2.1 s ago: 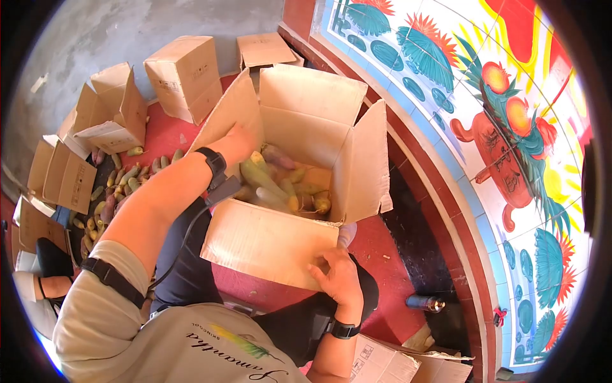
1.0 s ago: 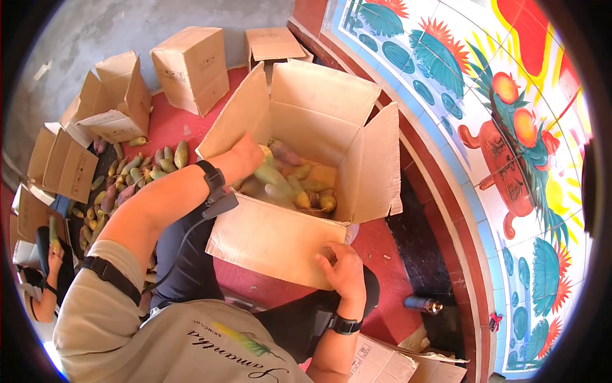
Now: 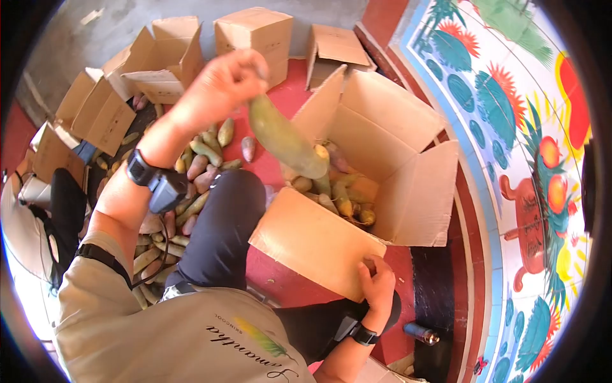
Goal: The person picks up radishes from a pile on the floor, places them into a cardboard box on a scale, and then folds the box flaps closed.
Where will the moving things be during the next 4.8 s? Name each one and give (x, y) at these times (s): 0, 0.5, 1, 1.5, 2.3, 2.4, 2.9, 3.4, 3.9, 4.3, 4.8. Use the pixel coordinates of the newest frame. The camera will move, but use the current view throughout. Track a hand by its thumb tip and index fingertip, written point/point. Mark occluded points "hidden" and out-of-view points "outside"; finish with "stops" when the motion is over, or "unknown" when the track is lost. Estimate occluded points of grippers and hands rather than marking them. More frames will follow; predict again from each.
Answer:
thick green radish: (283, 137) (182, 133) (164, 166) (174, 166) (174, 166) (174, 166) (174, 166) (174, 166) hidden hidden hidden
long pale green radish: (327, 203) (327, 203) (327, 203) (327, 203) (329, 205) (330, 206) (338, 189) (176, 106) (163, 172) stops
left hand: (265, 86)/(265, 81) (164, 98)/(163, 96) (152, 155)/(148, 145) (224, 140)/(224, 125) (321, 205)/(333, 196) (321, 208)/(332, 203) (322, 174)/(331, 173) (130, 109)/(135, 100) (161, 158)/(156, 146) (208, 160)/(206, 138) (208, 171)/(207, 146)
right hand: (362, 267)/(369, 259) (363, 265)/(369, 259) (365, 264)/(370, 258) (391, 261)/(392, 261) (369, 268)/(374, 265) (369, 267)/(374, 265) (371, 266)/(376, 263) (379, 263)/(381, 261) (383, 258)/(385, 258) (411, 262)/(405, 260) (412, 262)/(405, 260)

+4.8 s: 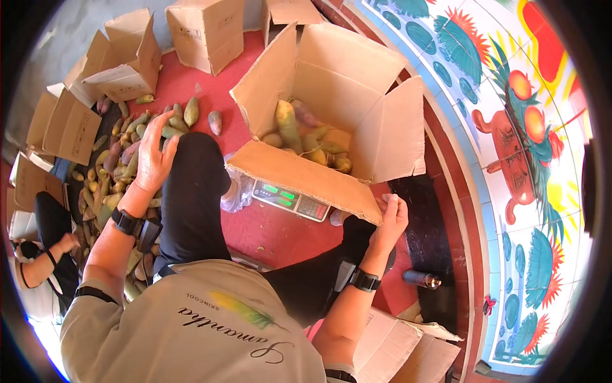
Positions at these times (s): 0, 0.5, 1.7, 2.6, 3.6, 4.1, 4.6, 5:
empty cardboard box with printed flap: (400, 349) (400, 349) (400, 349) (400, 349) (400, 349) (402, 369) (400, 367) (398, 364)
left hand: (173, 137)/(170, 113) (159, 149)/(156, 118) (224, 143)/(217, 107) (243, 147)/(232, 112) (232, 133)/(231, 103) (223, 126)/(220, 102) (231, 127)/(229, 104) (236, 129)/(237, 106)
right hand: (395, 197)/(388, 196) (395, 193)/(386, 193) (406, 200)/(390, 198) (402, 186)/(388, 184) (423, 248)/(423, 241) (418, 336)/(426, 341) (393, 330)/(394, 333) (379, 336)/(378, 338)

